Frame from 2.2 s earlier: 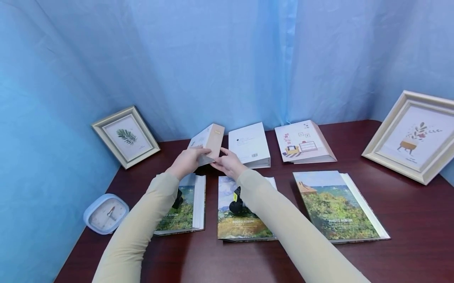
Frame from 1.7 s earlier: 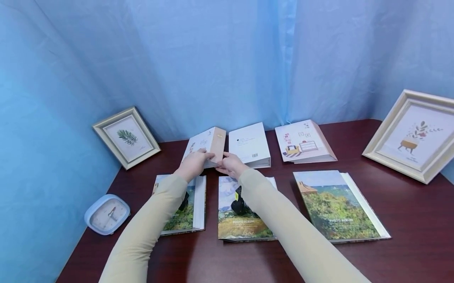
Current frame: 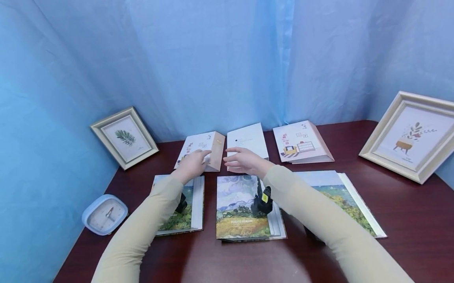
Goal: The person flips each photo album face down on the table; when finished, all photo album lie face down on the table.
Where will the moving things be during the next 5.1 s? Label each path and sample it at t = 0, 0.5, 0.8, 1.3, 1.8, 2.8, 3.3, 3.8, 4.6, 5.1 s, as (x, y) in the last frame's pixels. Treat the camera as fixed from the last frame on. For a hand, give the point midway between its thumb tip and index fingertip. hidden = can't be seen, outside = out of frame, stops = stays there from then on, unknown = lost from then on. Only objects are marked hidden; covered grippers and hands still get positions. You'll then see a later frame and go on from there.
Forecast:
photo album with wheat field and cypress cover: (247, 208) (247, 208) (247, 208) (247, 208) (247, 208) (244, 206) (241, 205) (239, 204) (233, 201) (232, 198)
left hand: (215, 156) (217, 160) (218, 165) (220, 179) (227, 188) (232, 192) (232, 193) (231, 192) (225, 186) (224, 180)
right hand: (230, 154) (241, 167) (254, 174) (266, 190) (272, 199) (268, 203) (263, 202) (259, 202) (250, 200) (246, 196)

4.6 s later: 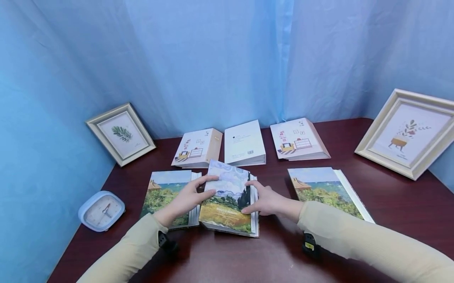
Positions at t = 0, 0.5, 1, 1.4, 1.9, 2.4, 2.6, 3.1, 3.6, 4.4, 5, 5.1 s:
photo album with wheat field and cypress cover: (230, 197) (229, 195) (232, 192) (237, 189) (240, 189) (241, 190) (243, 191) (253, 189) (257, 186) (248, 193) (244, 198) (243, 199)
left hand: (222, 183) (221, 177) (228, 171) (236, 168) (242, 170) (243, 176) (244, 180) (253, 198) (258, 199) (267, 207) (267, 213) (266, 213)
right hand: (247, 197) (243, 193) (246, 189) (248, 185) (250, 174) (252, 172) (255, 173) (266, 173) (271, 171) (272, 183) (271, 190) (272, 191)

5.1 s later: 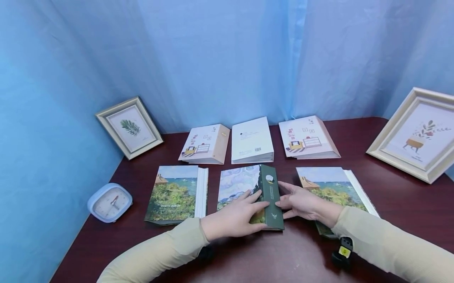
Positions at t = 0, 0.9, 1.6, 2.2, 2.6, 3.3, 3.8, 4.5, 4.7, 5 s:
green photo album with seaside cover: (340, 200) (340, 200) (340, 200) (340, 200) (340, 200) (341, 201) (336, 199) (325, 197) (320, 195) (310, 190)
left hand: (272, 212) (268, 209) (286, 200) (310, 189) (321, 186) (325, 194) (324, 195) (314, 189) (311, 185) (305, 179)
right hand: (279, 190) (285, 190) (319, 176) (353, 179) (358, 187) (351, 193) (344, 192) (333, 191) (329, 189) (321, 187)

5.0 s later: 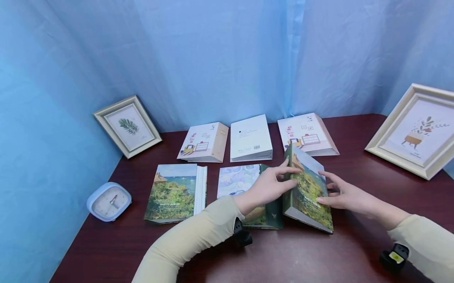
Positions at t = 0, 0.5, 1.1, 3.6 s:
green photo album with seaside cover: (309, 188) (301, 184) (303, 181) (326, 178)
left hand: (303, 176) (303, 172) (314, 168) (332, 198)
right hand: (320, 184) (314, 181) (317, 181) (344, 164)

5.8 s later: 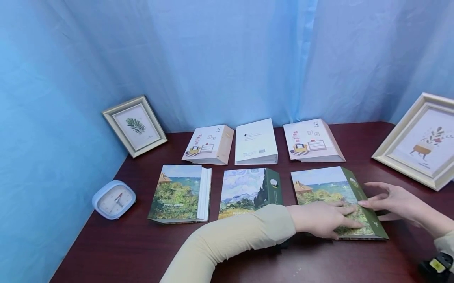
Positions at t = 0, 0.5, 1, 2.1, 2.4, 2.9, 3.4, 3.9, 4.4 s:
left hand: (354, 231) (354, 226) (331, 202) (230, 169) (205, 167) (181, 181) stops
right hand: (366, 192) (364, 189) (355, 176) (274, 165) (251, 165) (224, 175) (208, 177) (206, 183) (206, 185)

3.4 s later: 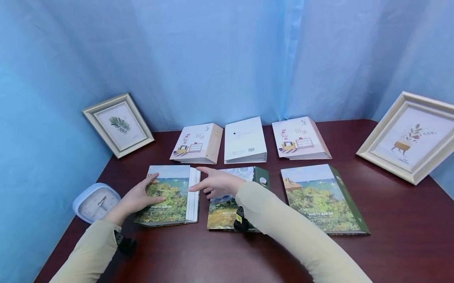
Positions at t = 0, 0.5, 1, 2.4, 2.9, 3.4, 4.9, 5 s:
green photo album with seaside cover: (168, 195) (169, 195) (170, 194) (170, 190) (171, 188) (175, 186) (184, 184) (183, 185)
left hand: (169, 185) (169, 184) (169, 184) (165, 175) (163, 171) (171, 168) (179, 183) (179, 186)
right hand: (197, 177) (195, 183) (195, 185) (189, 189) (183, 186) (180, 185) (188, 178) (189, 178)

